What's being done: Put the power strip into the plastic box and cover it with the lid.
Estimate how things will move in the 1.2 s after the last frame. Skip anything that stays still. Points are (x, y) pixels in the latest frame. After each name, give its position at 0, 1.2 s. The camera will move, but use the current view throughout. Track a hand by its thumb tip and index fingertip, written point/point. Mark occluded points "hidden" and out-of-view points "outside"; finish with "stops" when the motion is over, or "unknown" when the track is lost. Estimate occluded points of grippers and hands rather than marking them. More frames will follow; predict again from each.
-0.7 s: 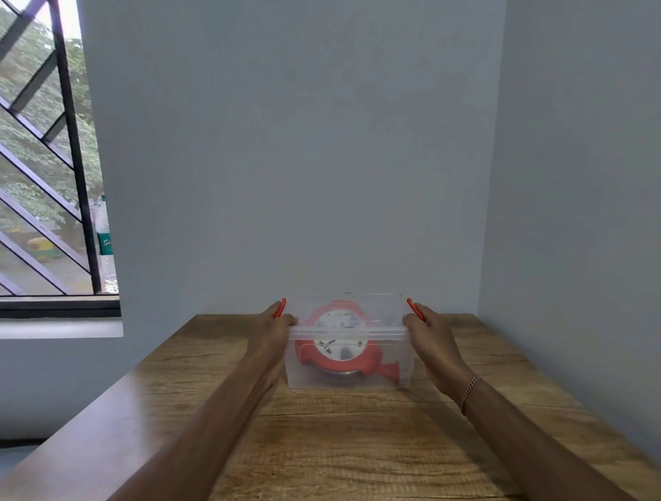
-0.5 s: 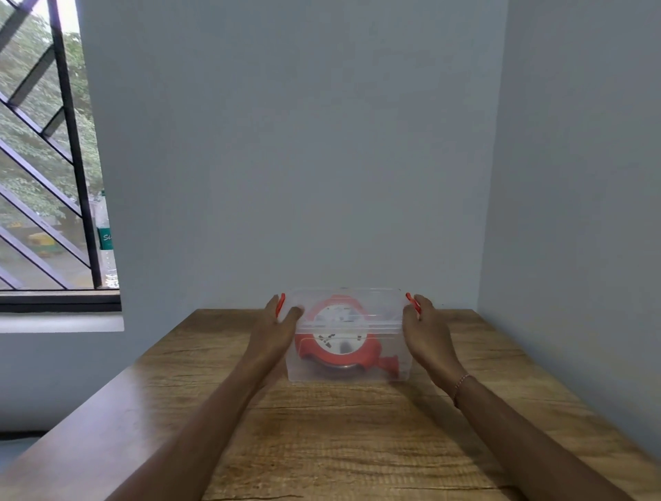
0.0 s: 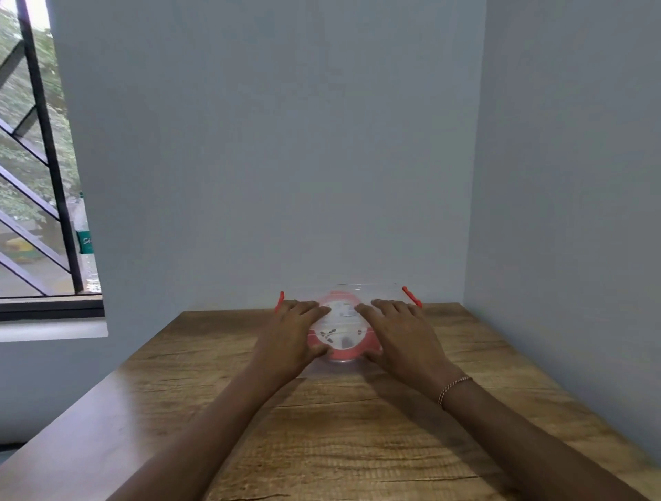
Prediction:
clear lidded plastic box with red latches: (346, 331) (438, 295)
left hand: (330, 343)/(326, 304) (437, 305)/(429, 282)
right hand: (364, 354)/(361, 305) (462, 316)/(452, 277)

